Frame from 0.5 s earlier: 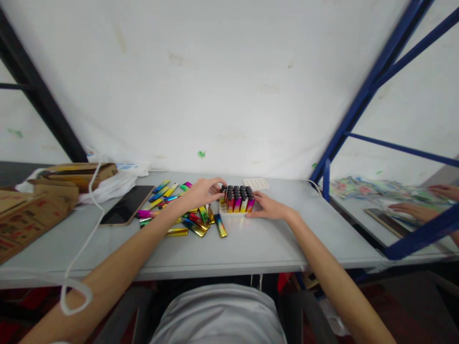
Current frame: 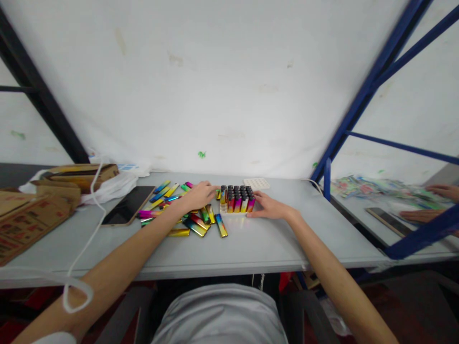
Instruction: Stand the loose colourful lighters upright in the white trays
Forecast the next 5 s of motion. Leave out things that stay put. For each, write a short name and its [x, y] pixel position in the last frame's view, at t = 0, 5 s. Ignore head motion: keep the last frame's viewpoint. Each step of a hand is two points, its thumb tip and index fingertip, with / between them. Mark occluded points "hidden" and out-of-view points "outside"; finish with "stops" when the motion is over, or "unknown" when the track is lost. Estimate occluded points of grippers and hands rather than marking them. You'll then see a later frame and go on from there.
left hand: [216, 192]/[219, 194] [218, 207]/[216, 205]

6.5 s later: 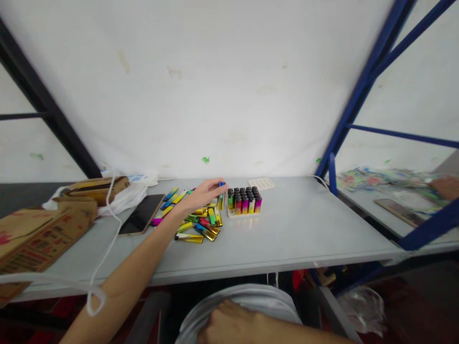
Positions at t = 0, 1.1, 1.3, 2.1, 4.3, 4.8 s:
blue and gold lighter: [221, 194] [221, 192] [221, 192] [221, 193] [231, 200] [231, 203]
left hand: [231, 189]/[226, 194] [229, 191]/[221, 200] [229, 190]/[221, 199] [229, 191]/[222, 200] [236, 200]/[237, 190] [217, 185]/[216, 189]
right hand: outside outside outside outside [217, 329]/[230, 335] [257, 196]/[252, 178]

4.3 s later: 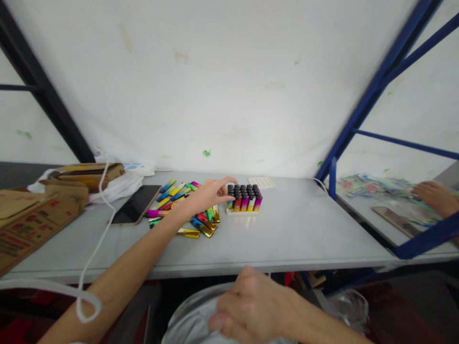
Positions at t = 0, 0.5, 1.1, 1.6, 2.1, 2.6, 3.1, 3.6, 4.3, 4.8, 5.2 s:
red and gold lighter: hidden hidden hidden [198, 190] [211, 178] [214, 183] [213, 182] [216, 184] [217, 184] [227, 194] [229, 201]
left hand: [236, 198]/[237, 186] [218, 181]/[216, 184] [212, 182]/[209, 186] [198, 199]/[199, 196] [212, 178]/[214, 179] [225, 180]/[218, 187] [222, 181]/[210, 190] [226, 184]/[217, 192] [229, 184]/[218, 190] [231, 181]/[227, 191] [233, 196]/[234, 193]
right hand: [210, 330]/[222, 335] [258, 195]/[254, 176] [243, 210]/[244, 185] stops

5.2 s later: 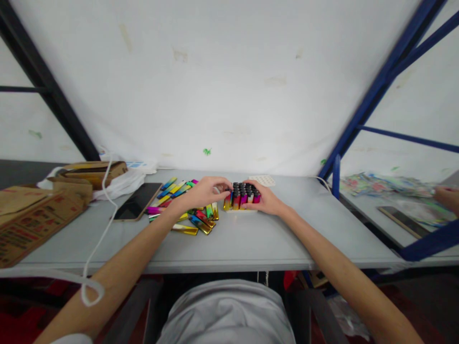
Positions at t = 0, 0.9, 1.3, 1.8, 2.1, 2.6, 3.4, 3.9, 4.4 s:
white tray of lighters: [241, 204] [241, 204] [242, 204] [240, 191] [234, 178] stops
white slotted tray: [262, 180] [262, 180] [262, 180] [262, 180] [262, 180] [262, 180] [262, 180] [245, 188] [234, 194]
left hand: [231, 194]/[233, 191] [231, 197]/[232, 195] [232, 197]/[234, 188] [228, 187]/[228, 182] [226, 190]/[226, 191] [226, 192]/[226, 194] [228, 194]/[229, 197] [226, 192]/[226, 194] [209, 191]/[210, 191]
right hand: [243, 208]/[243, 183] [244, 208]/[243, 183] [244, 208]/[243, 183] [239, 193]/[241, 172] [234, 179]/[237, 162] [236, 178]/[238, 163] [242, 166]/[245, 154] unknown

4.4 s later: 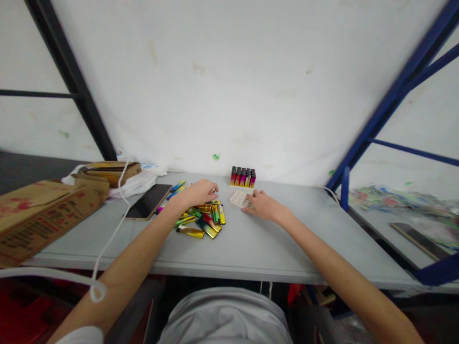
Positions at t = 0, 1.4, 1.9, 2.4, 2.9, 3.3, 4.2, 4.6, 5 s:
silver and gold lighter: hidden [216, 183] [225, 187] [223, 188] [225, 188] [244, 190] stops
left hand: [217, 196]/[217, 195] [226, 186]/[224, 186] [236, 182]/[228, 192] [226, 182]/[221, 191] [234, 181]/[230, 185] [245, 189]/[244, 187] [248, 191]/[249, 190] [247, 190]/[248, 186] [237, 194]/[238, 190]

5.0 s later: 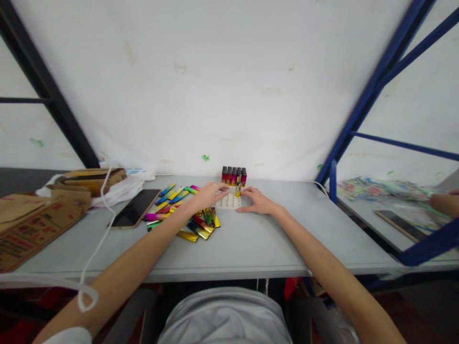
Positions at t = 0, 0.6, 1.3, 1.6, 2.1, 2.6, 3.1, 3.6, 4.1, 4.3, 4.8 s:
blue and gold lighter: hidden hidden [206, 180] [215, 185] [214, 184] [214, 184] [213, 190] [217, 191] [224, 195] [230, 195] [235, 199]
left hand: [228, 194]/[230, 190] [207, 209]/[208, 205] [209, 188]/[209, 183] [219, 185]/[220, 185] [222, 187]/[220, 184] [224, 183]/[219, 189] [215, 184]/[212, 195] [220, 183]/[217, 197] [230, 190]/[228, 189] [233, 193]/[234, 189] [236, 197]/[239, 193]

